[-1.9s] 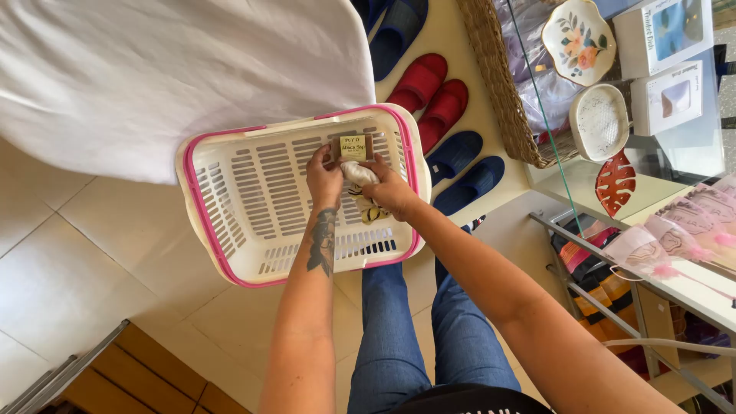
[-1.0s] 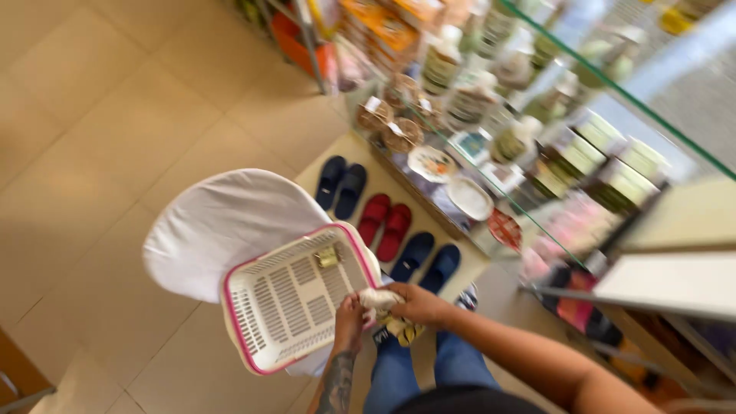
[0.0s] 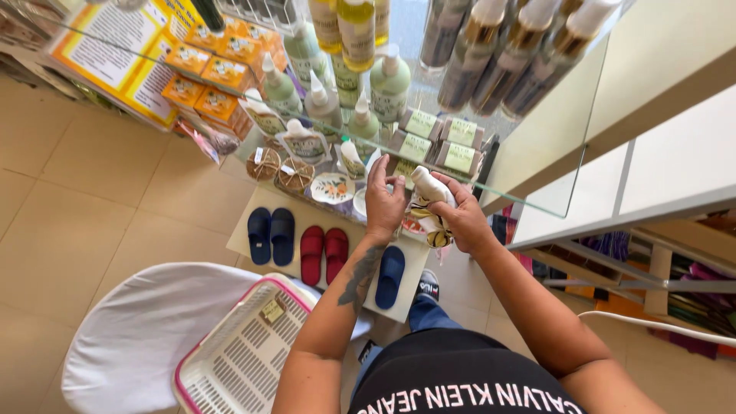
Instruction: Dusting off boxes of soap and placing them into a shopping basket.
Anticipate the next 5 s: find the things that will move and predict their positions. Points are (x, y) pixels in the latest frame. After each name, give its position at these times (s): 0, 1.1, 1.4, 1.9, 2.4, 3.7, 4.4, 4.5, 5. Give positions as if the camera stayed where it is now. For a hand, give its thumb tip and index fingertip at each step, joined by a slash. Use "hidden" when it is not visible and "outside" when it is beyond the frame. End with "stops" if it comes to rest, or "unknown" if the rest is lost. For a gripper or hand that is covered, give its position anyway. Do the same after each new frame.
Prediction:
white cloth with yellow pattern: (430, 198) (426, 184) (415, 209) (324, 306) (253, 356) (252, 341) (285, 334) (293, 335) (306, 352)
brown soap box with green label: (404, 173) (412, 160) (395, 180) (314, 304) (260, 353) (263, 360) (270, 353) (280, 353) (286, 338)
left hand: (401, 180)/(387, 157) (406, 174)/(392, 159) (389, 198)/(358, 182) (312, 312)/(302, 302) (258, 366)/(250, 363) (264, 365)/(261, 363) (281, 353)/(273, 349) (291, 354)/(283, 356) (295, 339)/(285, 346)
right hand: (433, 206)/(438, 172) (432, 196)/(432, 152) (421, 222)/(414, 173) (327, 315)/(312, 293) (264, 368)/(250, 363) (264, 349)/(249, 339) (280, 334)/(275, 325) (291, 335)/(286, 328) (301, 356)/(304, 336)

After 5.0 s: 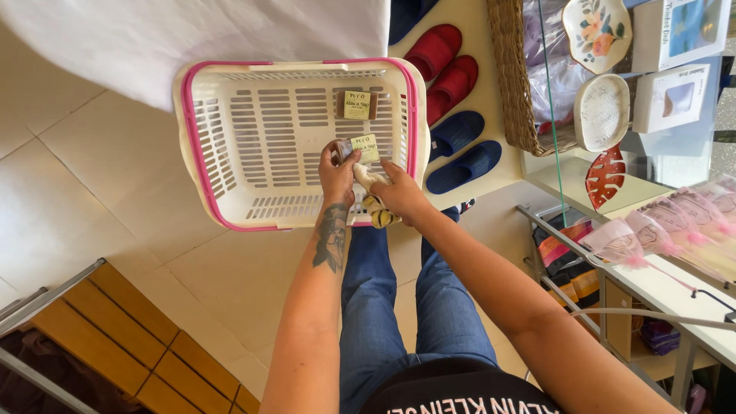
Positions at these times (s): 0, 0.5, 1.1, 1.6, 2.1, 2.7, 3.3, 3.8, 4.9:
white cloth with yellow pattern: (371, 187) (367, 173) (362, 183) (454, 286) outside (730, 317) outside outside outside
brown soap box with green label: (359, 148) (360, 132) (375, 149) stops
brown soap box with green label: outside outside outside outside outside (725, 218) (652, 241) (613, 284) hidden
left hand: (356, 148)/(335, 139) (356, 137)/(333, 125) (341, 152)/(330, 148) (419, 242)/(428, 237) (726, 366)/outside outside (716, 322)/(730, 271) (677, 396)/(735, 364) (609, 362)/(613, 344)
right hand: (368, 191)/(378, 165) (370, 167)/(379, 141) (362, 189)/(365, 164) (450, 310)/(444, 267) outside outside outside outside outside

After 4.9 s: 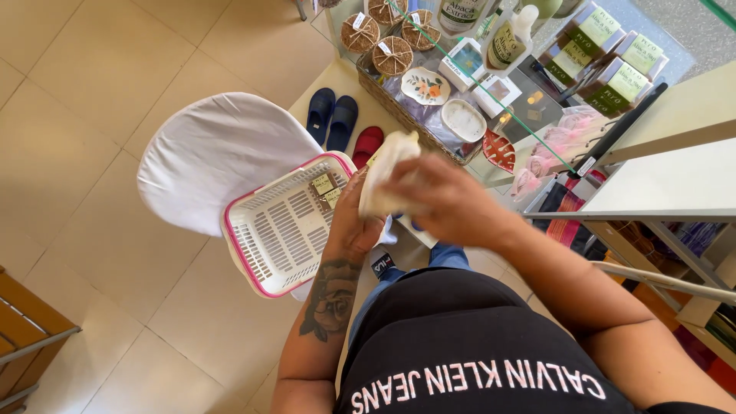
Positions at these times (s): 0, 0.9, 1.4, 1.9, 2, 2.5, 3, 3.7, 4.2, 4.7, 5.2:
white cloth with yellow pattern: (389, 170) (446, 147) (403, 166) (434, 160) (448, 139) (427, 183) (387, 222) (336, 225) (310, 209) (296, 196) (314, 205)
brown soap box with green label: hidden (404, 187) (406, 202) (415, 198) (405, 195) (370, 174) (297, 183) (253, 158) (235, 139) (220, 126) (318, 150)
left hand: (370, 173)/(373, 167) (399, 197)/(375, 166) (410, 209)/(381, 160) (416, 212)/(373, 153) (399, 205)/(368, 155) (369, 184)/(353, 160) (335, 216)/(325, 213) (302, 206)/(293, 212) (291, 186)/(280, 192) (285, 182)/(276, 183) (298, 200)/(301, 203)
right hand: (406, 203)/(381, 188) (448, 157)/(434, 134) (434, 180)/(401, 159) (445, 164)/(421, 145) (456, 148)/(435, 120) (436, 182)/(400, 165) (377, 223)/(356, 210) (325, 218)/(327, 200) (303, 200)/(312, 182) (287, 190)/(297, 172) (312, 205)/(309, 200)

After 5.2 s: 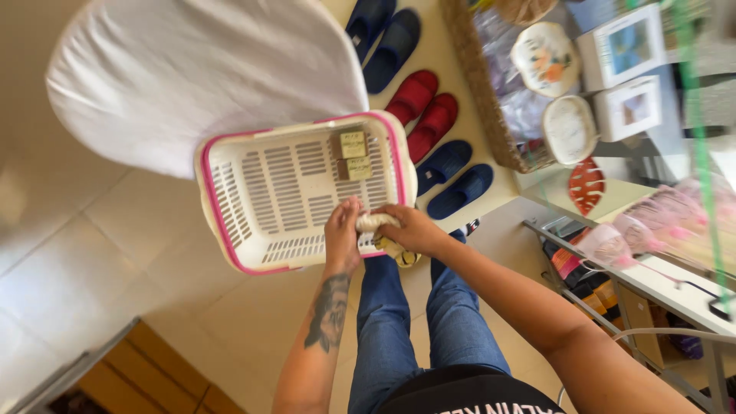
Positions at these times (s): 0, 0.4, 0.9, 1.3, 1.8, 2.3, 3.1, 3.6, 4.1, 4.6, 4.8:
white cloth with yellow pattern: (379, 228) (474, 284) (725, 350) outside outside (735, 388) outside outside outside outside outside
left hand: (353, 202)/(352, 199) (441, 252)/(443, 241) (702, 303)/(708, 282) outside outside/(716, 229) (687, 305)/(691, 262) (575, 281)/(556, 241) (578, 298)/(581, 270) (600, 360)/(609, 309) (612, 403)/(624, 327) outside/(657, 361)
right hand: (380, 232)/(372, 214) (474, 295)/(464, 269) (707, 359)/outside outside outside (726, 402)/outside outside outside outside outside outside

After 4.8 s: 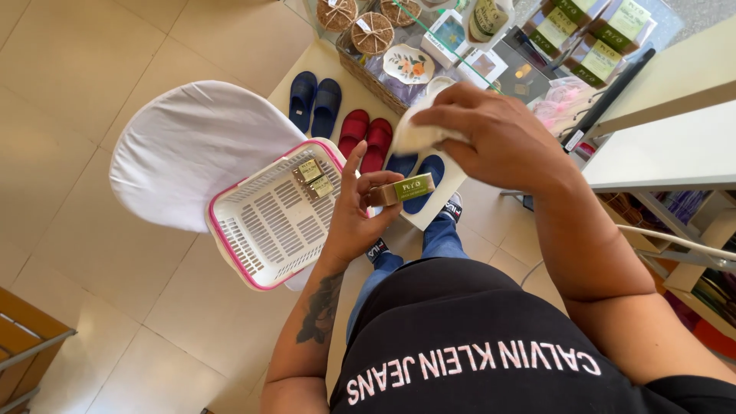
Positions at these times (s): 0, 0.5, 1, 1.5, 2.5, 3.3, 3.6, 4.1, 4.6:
white cloth with yellow pattern: (421, 130) (418, 176) (361, 253) (323, 242) (312, 245) (365, 222) (426, 192) (473, 161) (473, 168)
brown soap box with green label: (405, 189) (352, 197) (310, 233) (289, 213) (275, 219) stops
brown soap box with green label: (598, 63) (598, 63) (598, 63) (598, 63) (598, 63) (598, 63) (598, 63) (598, 63) (516, 120)
left hand: (402, 208)/(363, 145) (357, 201)/(340, 187) (314, 237)/(305, 240) (293, 220)/(288, 224) (286, 227)/(276, 235) (344, 215)/(350, 204) (407, 181)/(417, 171) (472, 117)/(473, 117) (471, 125)/(470, 120)
right hand: (443, 145)/(414, 125) (421, 178)/(394, 157) (353, 246)/(342, 229) (317, 236)/(321, 219) (305, 236)/(310, 220) (362, 226)/(357, 215) (425, 204)/(422, 183) (482, 156)/(517, 138) (480, 167)/(509, 143)

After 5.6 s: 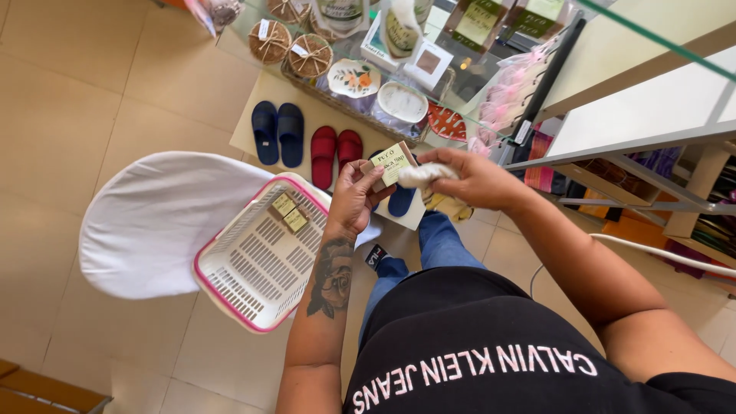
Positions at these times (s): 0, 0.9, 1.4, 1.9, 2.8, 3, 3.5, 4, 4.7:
white cloth with yellow pattern: (429, 179) (413, 112) (368, 151) (387, 163) (364, 240) (398, 130) (381, 178) (384, 204) (398, 203)
brown soap box with green label: (392, 163) (349, 169) (367, 185) (354, 191) (347, 214) (358, 224) (365, 236) (347, 216) (348, 214)
left hand: (380, 167)/(368, 162) (347, 176)/(331, 165) (380, 197)/(355, 171) (353, 193)/(338, 175) (309, 190)/(347, 167) (331, 192)/(362, 172) (347, 204)/(342, 168) (331, 198)/(340, 182) (346, 215)/(344, 205)
right hand: (436, 192)/(421, 164) (414, 132)/(408, 101) (385, 165)/(360, 149) (402, 177)/(378, 161) (380, 254)/(355, 243) (402, 158)/(383, 129) (384, 183)/(360, 161) (394, 202)/(371, 207) (375, 204)/(373, 191)

